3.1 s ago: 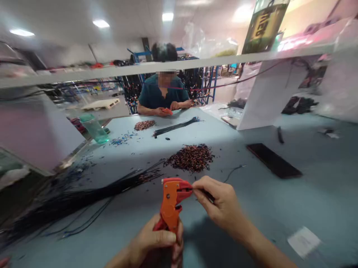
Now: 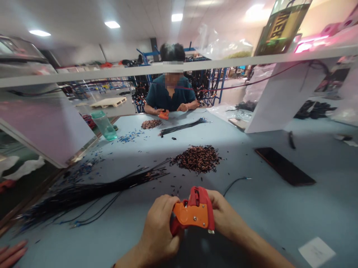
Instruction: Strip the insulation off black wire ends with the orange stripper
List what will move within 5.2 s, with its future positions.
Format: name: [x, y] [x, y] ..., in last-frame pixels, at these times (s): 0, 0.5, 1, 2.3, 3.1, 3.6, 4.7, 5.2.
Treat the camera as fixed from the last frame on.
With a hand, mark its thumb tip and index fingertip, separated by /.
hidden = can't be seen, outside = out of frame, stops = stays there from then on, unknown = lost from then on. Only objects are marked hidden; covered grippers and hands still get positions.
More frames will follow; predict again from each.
orange and red wire stripper: [185, 214] [184, 214] [182, 214] [177, 205] [178, 207] [177, 209] [176, 207] [170, 198]
single black wire: [226, 191] [226, 192] [227, 193] [235, 181] stops
left hand: [180, 224]/[183, 205] [181, 222]/[182, 213] [178, 217]/[177, 224] [175, 229]/[191, 228] [176, 236]/[192, 232] [181, 236]/[189, 237] [184, 226]/[178, 237] [177, 217]/[183, 214]
right hand: [188, 208]/[197, 215] [188, 213]/[195, 216] [187, 214]/[190, 221] [204, 185]/[197, 187] [203, 188]/[200, 193] stops

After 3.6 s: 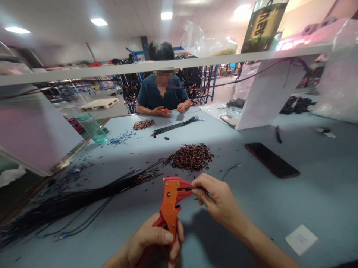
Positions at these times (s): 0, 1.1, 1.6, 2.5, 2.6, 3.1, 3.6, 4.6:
orange and red wire stripper: [169, 211] [168, 209] [161, 201] [175, 221] stops
single black wire: [223, 179] [223, 179] [225, 178] [215, 185] stops
left hand: [173, 239]/[181, 239] [176, 228]/[171, 240] [168, 220]/[176, 216] [175, 224]/[174, 212] [172, 223]/[174, 211] stops
right hand: [195, 187]/[193, 194] [193, 187]/[192, 194] [194, 187]/[194, 193] [183, 203]/[188, 209] [184, 209]/[190, 212] [187, 214]/[188, 216] [188, 213]/[190, 216] [187, 214]/[191, 218]

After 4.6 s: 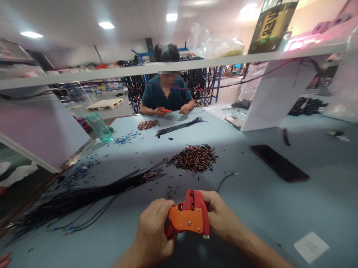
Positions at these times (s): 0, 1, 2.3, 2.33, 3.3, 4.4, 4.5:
orange and red wire stripper: [180, 219] [180, 219] [172, 206] [171, 205] [182, 213] [178, 208] [178, 208]
single black wire: [219, 188] [219, 188] [227, 181] [227, 182] [225, 186] [231, 179] [232, 179]
left hand: [175, 222]/[177, 208] [176, 223]/[178, 216] [171, 233]/[191, 221] [170, 234]/[191, 223] [184, 258]/[196, 228] [186, 244]/[191, 221] [186, 245]/[191, 221]
right hand: [192, 214]/[195, 218] [186, 218]/[192, 220] [193, 190]/[193, 192] [192, 192]/[192, 192] [186, 208]/[183, 203] [201, 186]/[197, 189] [201, 186]/[198, 191]

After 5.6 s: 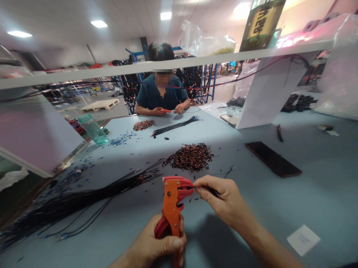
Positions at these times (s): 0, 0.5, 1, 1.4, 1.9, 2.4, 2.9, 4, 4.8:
orange and red wire stripper: [171, 211] [171, 211] [168, 210] [167, 210] [163, 205] [167, 202] [168, 204] [177, 216] [176, 216]
single black wire: [225, 177] [225, 177] [224, 180] [224, 180] [228, 177] [232, 181] [219, 182] [223, 197] [223, 200]
left hand: [183, 242]/[180, 232] [183, 241]/[179, 234] [183, 236]/[172, 234] [181, 233]/[172, 235] [174, 221]/[171, 225] [178, 224]/[179, 216] [179, 229]/[181, 218] [172, 220]/[174, 204] [173, 220]/[175, 211]
right hand: [197, 187]/[192, 191] [197, 188]/[193, 193] [197, 189]/[195, 199] [197, 188]/[194, 196] [203, 179]/[202, 187] [197, 184]/[195, 189] [191, 195]/[190, 203] [187, 210]/[188, 216] [180, 213]/[181, 219]

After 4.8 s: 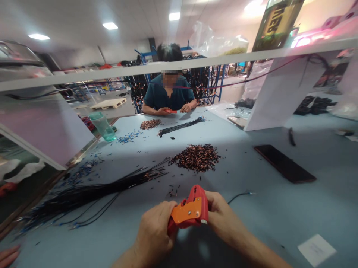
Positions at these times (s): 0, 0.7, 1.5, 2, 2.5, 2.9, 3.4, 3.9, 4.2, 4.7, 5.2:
orange and red wire stripper: [181, 214] [180, 213] [168, 195] [178, 207] stops
single black wire: [230, 201] [230, 201] [237, 187] [222, 194] [218, 195] [218, 195] [218, 193] [219, 193] [219, 193] [218, 194] [217, 197]
left hand: [178, 217]/[180, 209] [179, 216]/[178, 219] [177, 212]/[180, 210] [184, 240]/[191, 232] [186, 240]/[191, 233] [186, 241]/[190, 232] [188, 243]/[188, 235] [189, 241]/[186, 238] [189, 237]/[182, 239] [189, 236]/[182, 237] [189, 230]/[182, 236]
right hand: [186, 211]/[188, 217] [186, 212]/[188, 220] [200, 188]/[196, 190] [204, 185]/[201, 190] [205, 187]/[199, 191] [205, 186]/[201, 192] [205, 185]/[202, 193] [206, 185]/[202, 193] [206, 184]/[202, 192] [204, 185]/[201, 192] [204, 189]/[201, 198]

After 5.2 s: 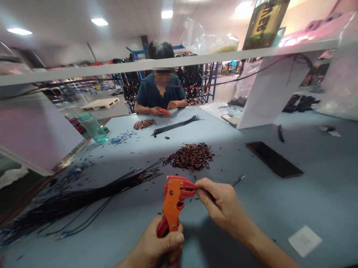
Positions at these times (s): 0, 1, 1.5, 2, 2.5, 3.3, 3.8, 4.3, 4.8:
single black wire: [211, 197] [234, 181] [213, 197] [214, 196] [216, 196] [217, 198] [217, 200] [216, 200] [230, 182]
left hand: [184, 233]/[177, 239] [180, 224]/[174, 242] [181, 234]/[183, 236] [180, 238]/[184, 237] [180, 244]/[188, 234] [182, 242]/[184, 240] [185, 242]/[184, 249] [186, 242]/[182, 251] [186, 241]/[181, 247]

